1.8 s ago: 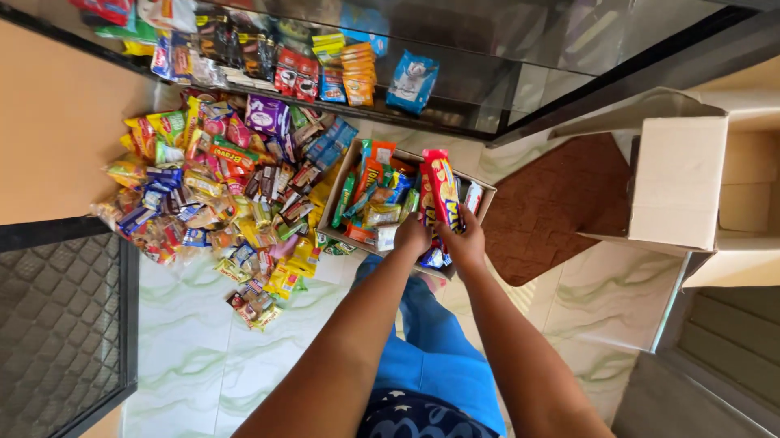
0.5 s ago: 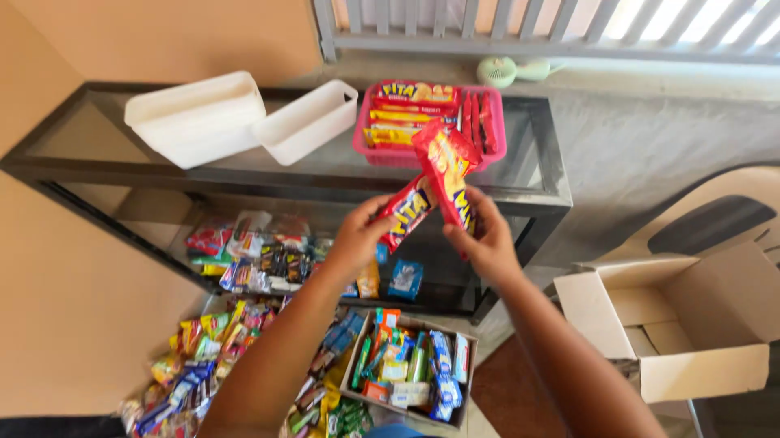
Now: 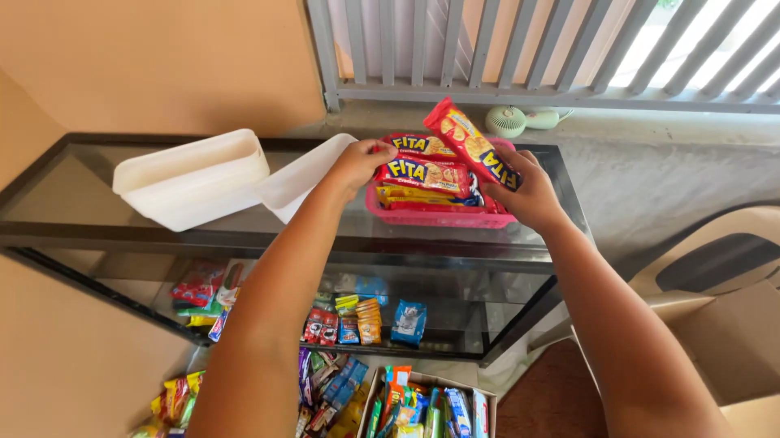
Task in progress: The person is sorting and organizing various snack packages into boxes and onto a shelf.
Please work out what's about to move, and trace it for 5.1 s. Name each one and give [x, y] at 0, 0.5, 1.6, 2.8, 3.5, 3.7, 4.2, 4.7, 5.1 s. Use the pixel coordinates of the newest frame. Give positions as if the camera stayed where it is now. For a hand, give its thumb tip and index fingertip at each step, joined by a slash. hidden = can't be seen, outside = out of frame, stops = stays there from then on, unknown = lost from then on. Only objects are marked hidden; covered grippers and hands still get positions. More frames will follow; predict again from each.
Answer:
red Fita cracker pack: [473, 146] [449, 157] [455, 142] [438, 145] hidden hidden hidden hidden hidden
brown Rebisco Choco pack: hidden hidden hidden hidden hidden hidden [310, 403] [310, 403] [326, 396]
left hand: [395, 151]/[395, 154] [392, 149]/[394, 143] [417, 153]/[421, 148] [393, 226]/[394, 211] [344, 436]/[339, 427] outside outside [322, 431]/[315, 404] [320, 437]/[316, 414]
right hand: [484, 189]/[496, 148] [474, 189]/[473, 152] [486, 166]/[482, 140] [443, 214]/[438, 199] [335, 433]/[328, 424] outside outside [347, 421]/[347, 407] [340, 430]/[330, 408]

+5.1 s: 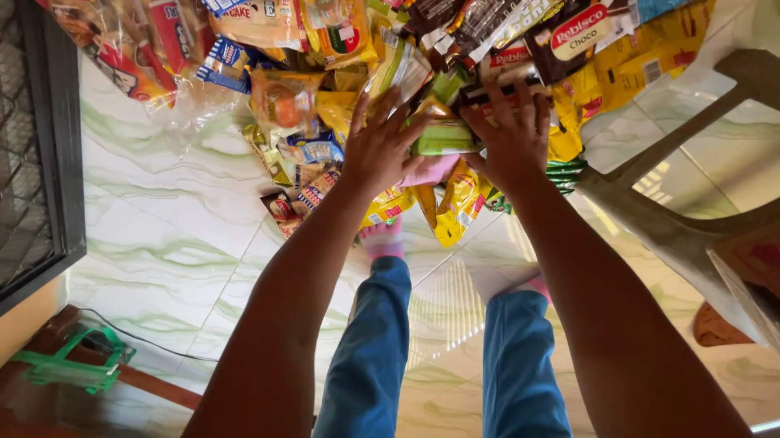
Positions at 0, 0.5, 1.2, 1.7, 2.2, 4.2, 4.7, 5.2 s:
orange and green Bravo biscuit pack: hidden hidden hidden hidden hidden outside outside [644, 14]
light green snack bar: [444, 137] [474, 187] [470, 177] stops
yellow Rebisco snack pack: hidden [447, 126] [425, 123] [405, 120] [371, 106] stops
brown Rebisco Choco pack: [502, 97] [513, 119] [529, 148] [536, 167] [551, 135] stops
left hand: [416, 158]/[422, 112] [369, 154]/[361, 151] [452, 185]/[467, 166] [395, 128]/[375, 88] unknown
right hand: [464, 164]/[459, 111] [500, 198]/[499, 163] [508, 169]/[525, 126] [522, 158]/[532, 140] [552, 27]/outside outside outside [624, 53]/outside

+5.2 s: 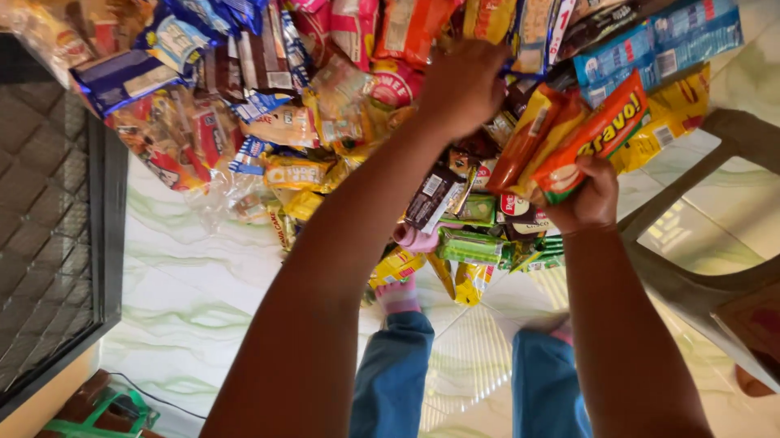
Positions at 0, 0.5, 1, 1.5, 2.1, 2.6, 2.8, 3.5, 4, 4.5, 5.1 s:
orange and green Bravo biscuit pack: [595, 137] [601, 165] [510, 94] [481, 165] [451, 195] [496, 185] [558, 185] [551, 211] [498, 173] [479, 189] [509, 240]
yellow Rebisco snack pack: [388, 198] [388, 198] [388, 198] [388, 198] [388, 198] [388, 198] [388, 198] [411, 184] [425, 175] [399, 211] [387, 280]
yellow and orange Hansel biscuit pack: hidden hidden [291, 11] [406, 169] [391, 207] [416, 194] [482, 182] [491, 205] [450, 180] [435, 199] [459, 272]
dark brown snack pack: [434, 198] [434, 198] [434, 198] [434, 198] [434, 198] [434, 198] [434, 198] [434, 198] hidden hidden [394, 206]
beige lava cake packet: [283, 125] [283, 125] [283, 125] [283, 125] [279, 117] [268, 120] [248, 138] stops
left hand: [501, 80]/[505, 57] [464, 120]/[453, 53] [338, 19]/outside [408, 162]/[402, 142] [304, 164]/[295, 125] [300, 119]/[265, 99] [326, 165]/[310, 155] [348, 191]/[337, 182] [424, 162]/[399, 154] [411, 196]/[407, 180] [378, 255]/[385, 234]
right hand: [589, 157]/[562, 113] [590, 180]/[577, 151] [507, 119]/[492, 89] [482, 191]/[457, 159] [449, 218]/[435, 198] [491, 209]/[469, 171] [544, 211]/[533, 168] [533, 240]/[537, 197] [483, 208]/[482, 174] [487, 206]/[474, 203] [511, 265]/[461, 226]

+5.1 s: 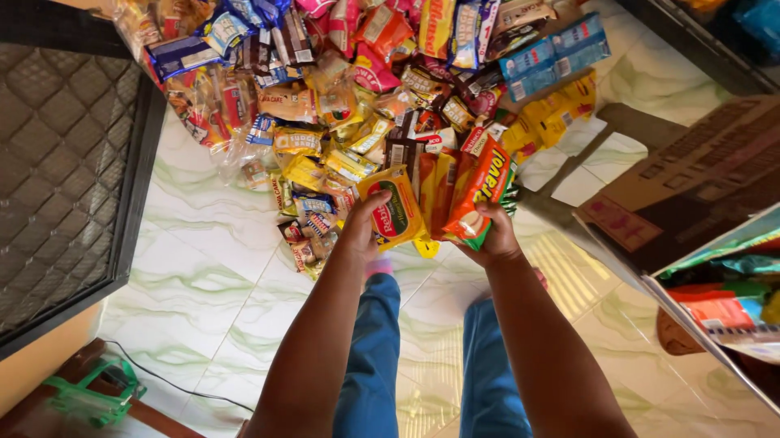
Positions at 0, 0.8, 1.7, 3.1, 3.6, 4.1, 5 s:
orange and green Bravo biscuit pack: [483, 191] outside outside outside outside outside outside
orange and teal biscuit pack: [707, 304] [707, 304] [707, 304] outside outside outside hidden
yellow Rebisco snack pack: [391, 208] outside outside outside stops
yellow and orange Hansel biscuit pack: [436, 189] outside hidden outside stops
dark brown snack pack: [403, 158] outside outside hidden hidden hidden hidden
left hand: [388, 194]/[395, 185] outside outside outside outside outside unknown
right hand: [480, 206]/[451, 181] outside outside outside outside outside outside

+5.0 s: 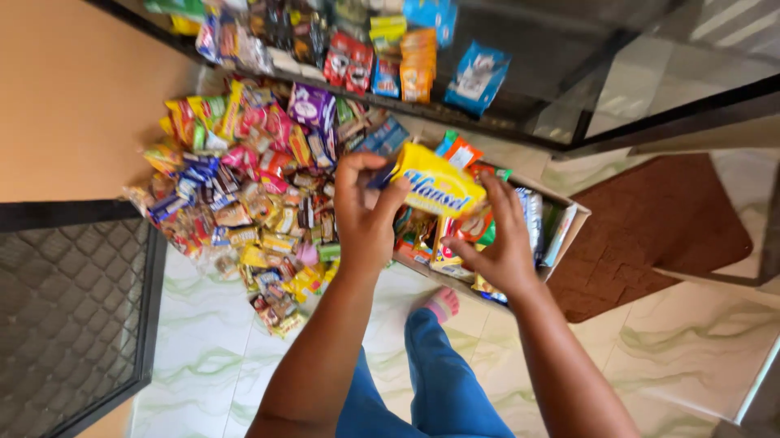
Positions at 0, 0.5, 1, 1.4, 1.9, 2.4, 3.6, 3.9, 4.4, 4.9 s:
yellow Hansel crackers pack with blue lettering: [435, 184] [511, 213] hidden hidden hidden hidden hidden hidden hidden hidden
orange and green Bravo biscuit pack: [479, 223] [479, 223] [479, 223] [479, 223] [479, 223] hidden [477, 184] [497, 199] [472, 186] [489, 220]
pale blue and white snack pack: [559, 235] [559, 235] [559, 235] [559, 235] [559, 235] hidden [569, 237] [548, 237] [565, 238] [501, 228]
left hand: [404, 185]/[385, 161] [393, 197]/[380, 96] unknown
right hand: [450, 235]/[484, 179] [593, 266]/[676, 173] unknown

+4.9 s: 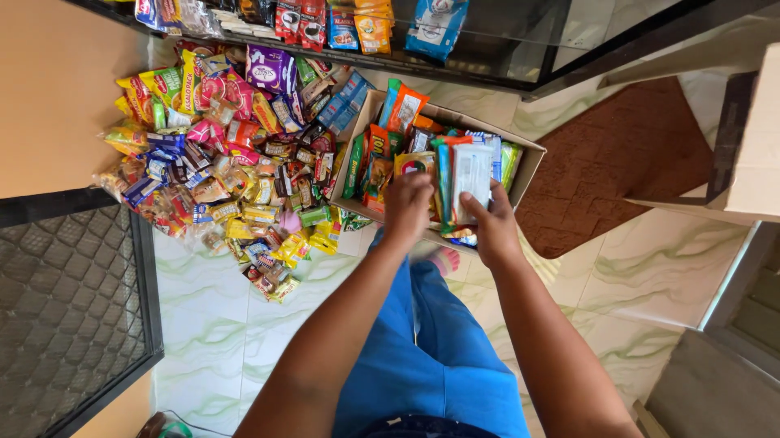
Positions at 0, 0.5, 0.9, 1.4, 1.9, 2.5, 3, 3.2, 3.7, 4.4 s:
orange and green Bravo biscuit pack: [446, 183] [496, 145] [527, 153] [534, 154] [463, 170] [458, 193] [488, 281] [491, 250] [494, 208] [453, 188]
orange and teal biscuit pack: [401, 107] [424, 106] [388, 170] [380, 185] [375, 186] [334, 197] [431, 282] [430, 260] [370, 217] [402, 172]
pale blue and white snack pack: [472, 183] [483, 165] [505, 182] stops
left hand: [429, 186]/[429, 170] [416, 116]/[403, 95] [375, 151]/[379, 149] [367, 166]/[367, 161] [377, 177]/[374, 169] [326, 188]/[326, 169] [425, 263]/[441, 241] [427, 243]/[443, 231] [371, 202]/[376, 192] [401, 178]/[390, 162]
right hand: [468, 194]/[475, 178] [495, 184]/[506, 145] [525, 172]/[549, 151] [530, 180]/[550, 159] [465, 184]/[480, 165] [467, 202]/[461, 181] [489, 274]/[472, 258] [489, 250]/[484, 238] [493, 211]/[501, 205] [459, 192]/[469, 185]

